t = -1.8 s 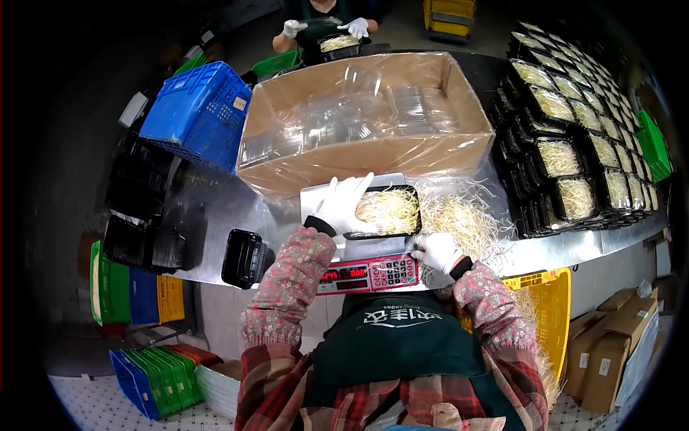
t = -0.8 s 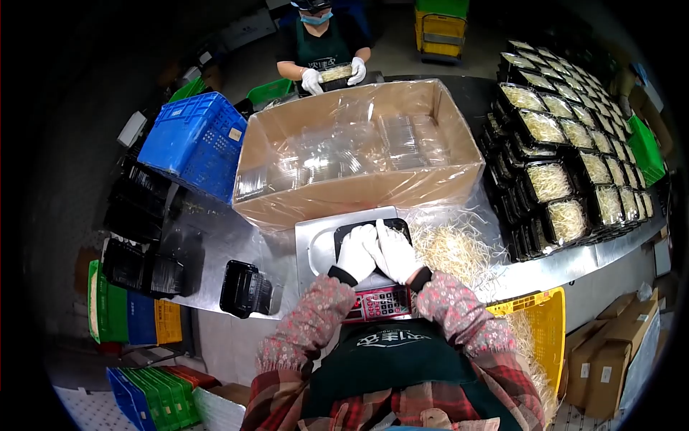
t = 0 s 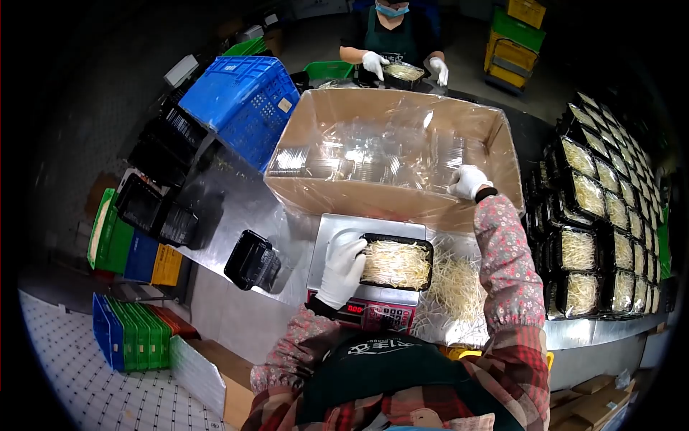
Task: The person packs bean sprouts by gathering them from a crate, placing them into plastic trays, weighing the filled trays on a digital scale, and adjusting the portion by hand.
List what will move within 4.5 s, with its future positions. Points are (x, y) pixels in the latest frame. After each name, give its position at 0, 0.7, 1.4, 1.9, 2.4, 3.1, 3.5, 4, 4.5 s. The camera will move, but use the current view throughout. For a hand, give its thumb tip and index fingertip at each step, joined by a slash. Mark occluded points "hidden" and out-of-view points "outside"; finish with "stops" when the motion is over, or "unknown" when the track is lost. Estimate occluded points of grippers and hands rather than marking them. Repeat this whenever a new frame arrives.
black plastic tray of bean sprouts: (395, 263) (390, 283) (393, 262) (394, 265) (395, 257) (407, 270) (582, 237) (578, 257) (578, 257)
clear plastic lid: (450, 162) (399, 204) (394, 256) (394, 260) (396, 253) (406, 267) (582, 235) (578, 257) (578, 257)
left hand: (362, 258)/(363, 243) (362, 229)/(362, 215) (364, 240)/(365, 237) (363, 263)/(358, 256) (362, 271)/(361, 273) (379, 279)/(385, 291) (347, 258)/(357, 261) (263, 257)/(242, 252) (254, 258)/(243, 267)
right hand: (453, 190)/(455, 187) (424, 244)/(427, 217) (423, 245)/(425, 240) (430, 268)/(433, 268) (427, 275)/(433, 280) (428, 258)/(428, 253) (593, 254)/(598, 258) (593, 288)/(600, 292) (552, 298)/(562, 288)

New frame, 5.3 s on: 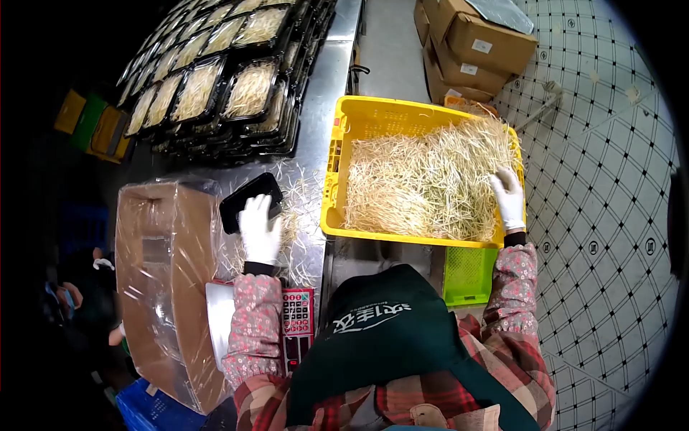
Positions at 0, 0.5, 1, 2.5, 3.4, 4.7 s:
black plastic tray: (250, 201) (250, 202) (250, 202) (250, 202) (250, 202) (227, 309)
bunch of bean sprouts: (390, 207) (391, 200) (396, 204) (396, 183) (396, 171) (223, 312)
left hand: (282, 219)/(273, 199) (379, 223)/(373, 181) (381, 227)/(384, 180) (375, 204)/(378, 185) (223, 225)/(210, 234) (236, 310)/(215, 308)
right hand: (489, 179)/(495, 166) (408, 204)/(402, 176) (414, 206)/(400, 176) (410, 181)/(402, 153) (399, 182)/(394, 143) (233, 304)/(213, 297)

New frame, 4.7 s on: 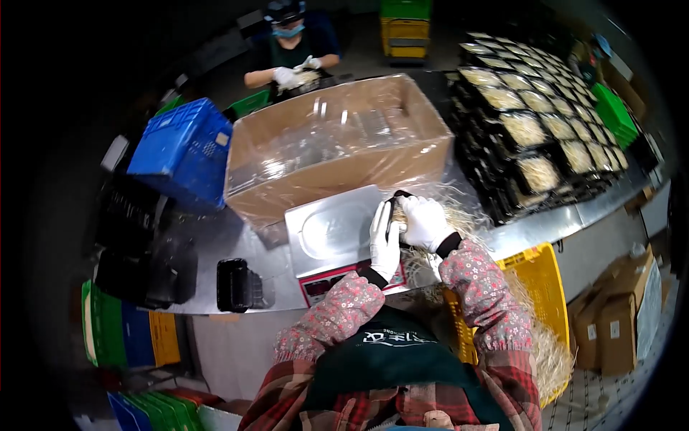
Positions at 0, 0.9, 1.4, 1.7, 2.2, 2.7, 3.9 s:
black plastic tray: (403, 219) (354, 214) (354, 211) (358, 213) stops
bunch of bean sprouts: (403, 217) (359, 212) (354, 211) (362, 212) (367, 216) (357, 217) (357, 217)
clear plastic lid: hidden hidden hidden hidden hidden (377, 128) (352, 196)
left hand: (398, 225)/(390, 205) (355, 219)/(353, 198) (324, 202)/(313, 182) (353, 211)/(348, 191) (367, 218)/(363, 203) (315, 203)/(317, 193) (316, 209)/(318, 196)
right hand: (404, 223)/(404, 203) (387, 219)/(385, 202) (440, 200)/(439, 197) (384, 198)/(384, 172) (360, 191)/(360, 174) (390, 142)/(393, 140) (399, 191)/(381, 181)

